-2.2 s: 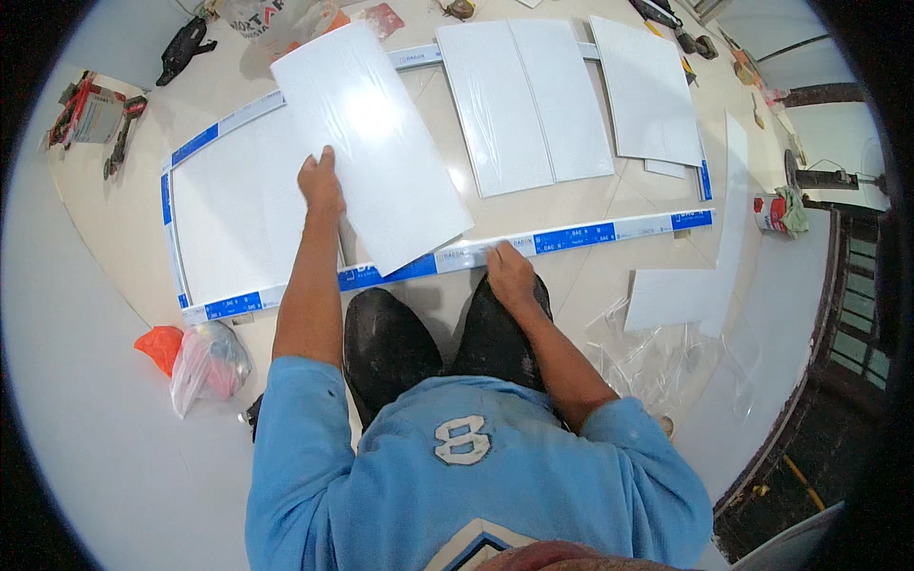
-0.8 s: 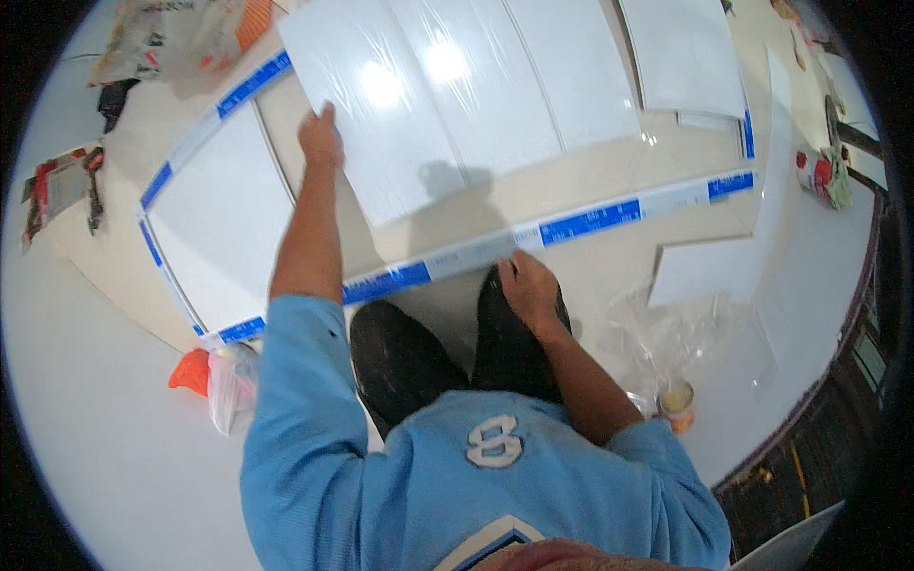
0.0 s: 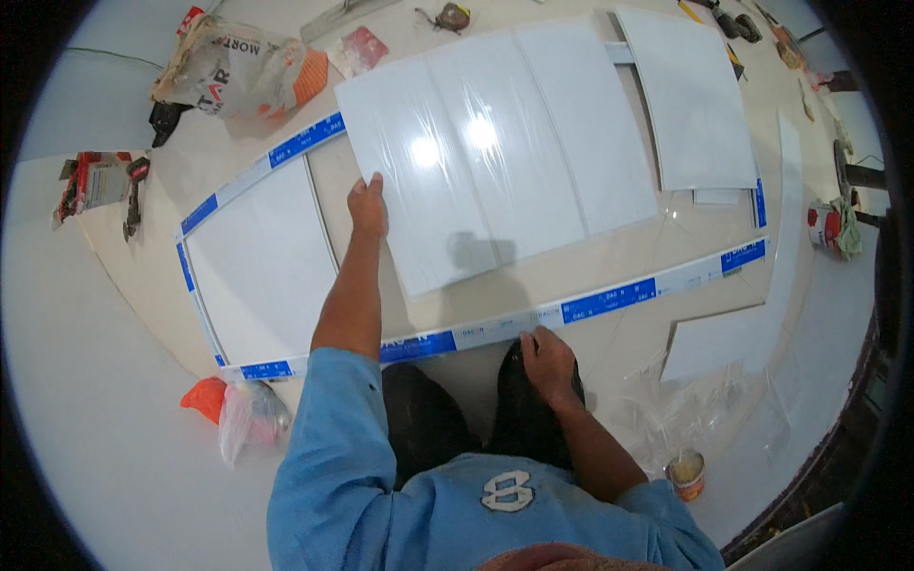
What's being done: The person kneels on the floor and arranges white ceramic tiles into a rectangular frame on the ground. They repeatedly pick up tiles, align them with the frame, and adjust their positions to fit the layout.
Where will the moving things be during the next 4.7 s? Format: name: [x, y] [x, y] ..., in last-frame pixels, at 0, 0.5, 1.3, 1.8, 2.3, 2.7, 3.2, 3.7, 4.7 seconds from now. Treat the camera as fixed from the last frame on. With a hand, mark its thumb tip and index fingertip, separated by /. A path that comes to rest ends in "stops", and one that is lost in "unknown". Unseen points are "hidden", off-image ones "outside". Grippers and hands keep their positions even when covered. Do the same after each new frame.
white rectangular panel: [417, 174] [409, 190] [390, 233] [386, 233] [383, 228] [380, 227] [383, 226] [376, 228] [414, 228]
left hand: [379, 175]/[383, 174] [367, 194]/[374, 200] [355, 231]/[361, 239] [353, 231]/[353, 249] [312, 138]/[293, 112] [330, 124]/[320, 111] [328, 122]/[324, 116] [328, 127]/[324, 120] [339, 138]/[333, 111]
right hand: [525, 336]/[536, 344] [521, 306]/[531, 305] [437, 249]/[443, 251] [433, 247]/[438, 250] [427, 246]/[440, 240] [421, 248]/[436, 241] [422, 250]/[437, 247] [429, 257]/[434, 243] [460, 250]/[466, 248]

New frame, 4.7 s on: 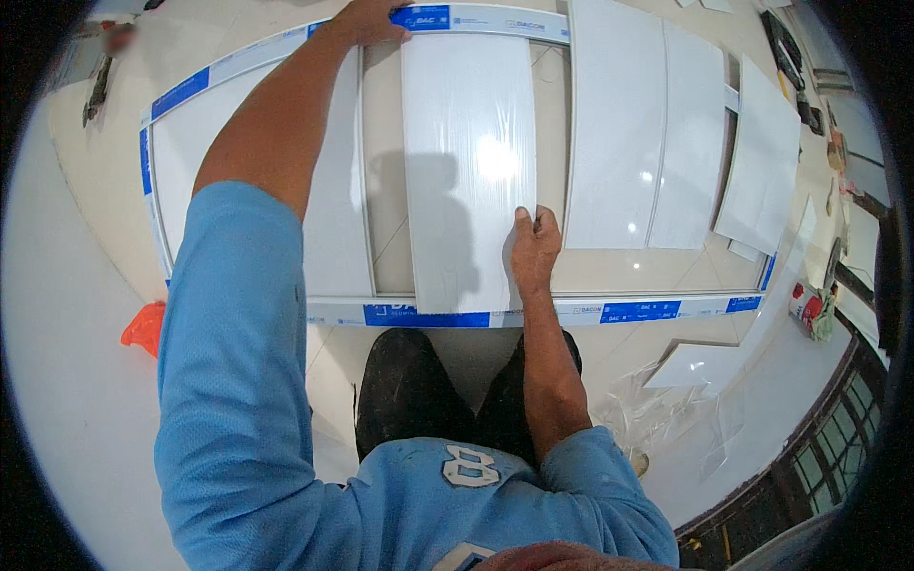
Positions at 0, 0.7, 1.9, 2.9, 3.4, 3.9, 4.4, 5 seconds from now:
white rectangular panel: [468, 171] [508, 197] [546, 200] [528, 203] [527, 204] [508, 203] [464, 160] [425, 160]
right hand: [520, 215]/[523, 213] [559, 208]/[562, 209] [593, 204]/[596, 206] [570, 208]/[587, 200] [574, 209]/[589, 197] [553, 216]/[567, 208] [510, 198]/[530, 183] [474, 193]/[488, 171]

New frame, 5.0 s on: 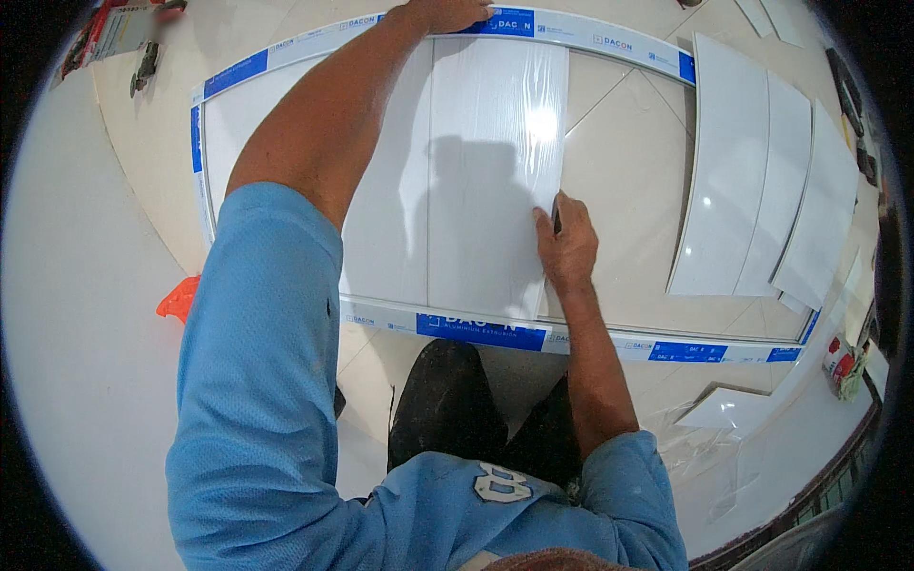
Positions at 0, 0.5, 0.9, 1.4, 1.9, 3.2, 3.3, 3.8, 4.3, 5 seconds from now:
white rectangular panel: [728, 171] [728, 171] [728, 171] [712, 169] [696, 156] [670, 237] [661, 251] [654, 226] [654, 215] [650, 214]
left hand: [482, 18]/[477, 10] [491, 13]/[481, 8] [491, 15]/[476, 8] [485, 16]/[459, 17] [480, 14]/[457, 12] [489, 22]/[463, 10] [489, 22]/[463, 10] [488, 20]/[459, 11] [517, 21]/[486, 12] [503, 19]/[472, 8]
right hand: [544, 213]/[561, 193] [544, 200]/[563, 178] [533, 196]/[560, 175] [709, 205]/[743, 218] [705, 200]/[729, 209] [729, 236]/[722, 243] [715, 249]/[710, 258] [703, 240]/[698, 245] [704, 234]/[697, 238] [693, 238]/[688, 240]

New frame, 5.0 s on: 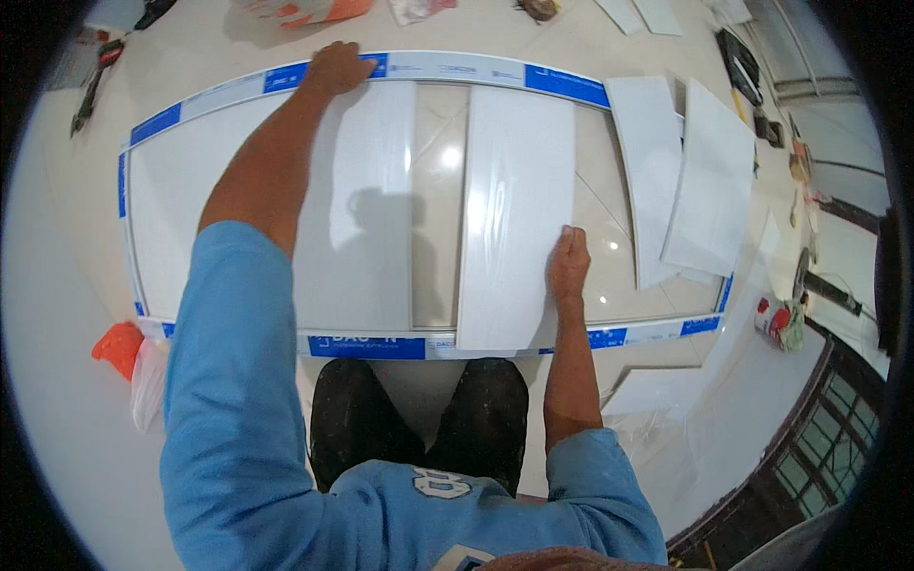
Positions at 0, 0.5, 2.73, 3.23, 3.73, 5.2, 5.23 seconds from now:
white rectangular panel: [516, 217] [512, 220] [501, 239] [465, 244] [467, 234] [451, 210] [451, 210]
right hand: [567, 233]/[564, 236] [566, 228]/[563, 233] [556, 222]/[560, 229] [518, 222]/[525, 225] [513, 220]/[521, 226] [656, 191]/[671, 187] [654, 192]/[673, 186]

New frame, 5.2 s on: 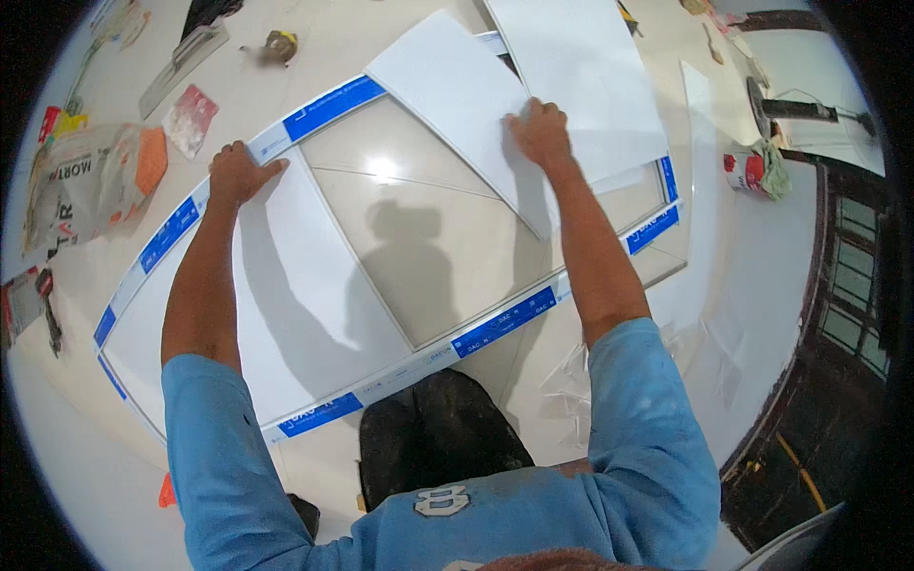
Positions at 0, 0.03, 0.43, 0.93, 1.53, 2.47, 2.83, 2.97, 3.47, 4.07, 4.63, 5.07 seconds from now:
white rectangular panel: [468, 114] [464, 112] [438, 127] [408, 142] [419, 225] [436, 202] [456, 233] [457, 238] [501, 216] [531, 199] [528, 205] [511, 213]
left hand: [282, 165]/[241, 156] [283, 165]/[242, 155] [283, 162]/[244, 151] [283, 161]/[246, 148] [280, 156]/[246, 145] [278, 151]/[242, 144] [283, 154]/[242, 148] [283, 154]/[236, 145] [265, 153]/[238, 140] [233, 151]/[258, 135] unknown
right hand: [510, 121]/[528, 105] [509, 123]/[529, 102] [457, 97]/[488, 73] [466, 90]/[486, 98] [478, 161]/[499, 180] [482, 141]/[497, 162] [490, 155]/[507, 164] [493, 177]/[510, 186] [534, 157]/[548, 174] [561, 144]/[568, 162] [554, 141]/[566, 157] [539, 147]/[553, 161]

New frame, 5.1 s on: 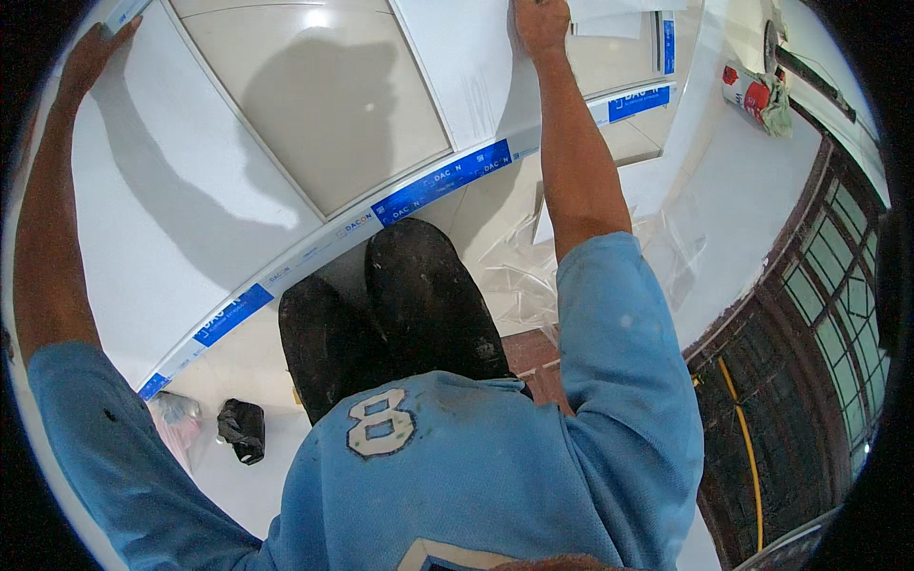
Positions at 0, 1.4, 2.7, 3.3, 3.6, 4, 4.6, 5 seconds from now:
white rectangular panel: [464, 50] [370, 25] [332, 82] [313, 55] [318, 51] [338, 40] [347, 38] [369, 25]
left hand: [119, 44]/[113, 20] [151, 18]/[114, 26] [145, 16]/[106, 33] [149, 11]/[116, 31] [152, 9]/[122, 24] outside/[127, 13] outside/[130, 11] outside/[135, 5]
right hand: outside/[527, 3] [441, 4]/[451, 12] [377, 61]/[403, 50] [347, 8]/outside outside [375, 45]/[402, 28] [411, 79]/[430, 65] outside

